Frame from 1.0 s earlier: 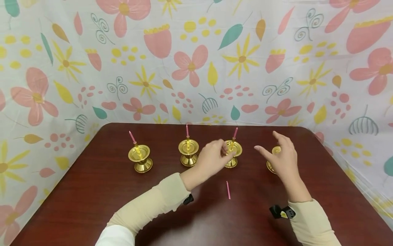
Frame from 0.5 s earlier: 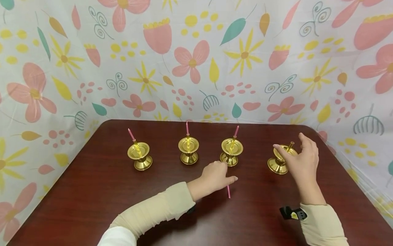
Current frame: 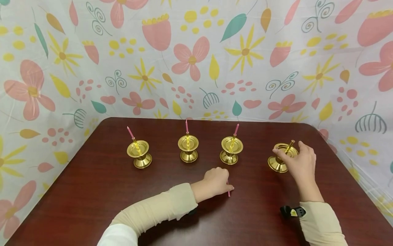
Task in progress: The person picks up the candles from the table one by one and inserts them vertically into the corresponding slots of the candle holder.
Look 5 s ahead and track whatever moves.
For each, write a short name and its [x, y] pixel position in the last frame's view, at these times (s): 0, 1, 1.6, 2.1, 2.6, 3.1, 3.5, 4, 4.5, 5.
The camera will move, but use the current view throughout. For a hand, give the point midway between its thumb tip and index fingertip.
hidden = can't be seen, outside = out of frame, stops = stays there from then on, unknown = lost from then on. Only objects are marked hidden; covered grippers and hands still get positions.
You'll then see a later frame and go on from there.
thin pink candle: [228, 189] [227, 182] [237, 175] [262, 161] [275, 144] [289, 137] stops
left hand: [236, 188] [230, 186] [242, 179] [267, 165] [284, 144] [297, 137] [302, 134] [302, 135] stops
right hand: [294, 145] [289, 156] [287, 155] stops

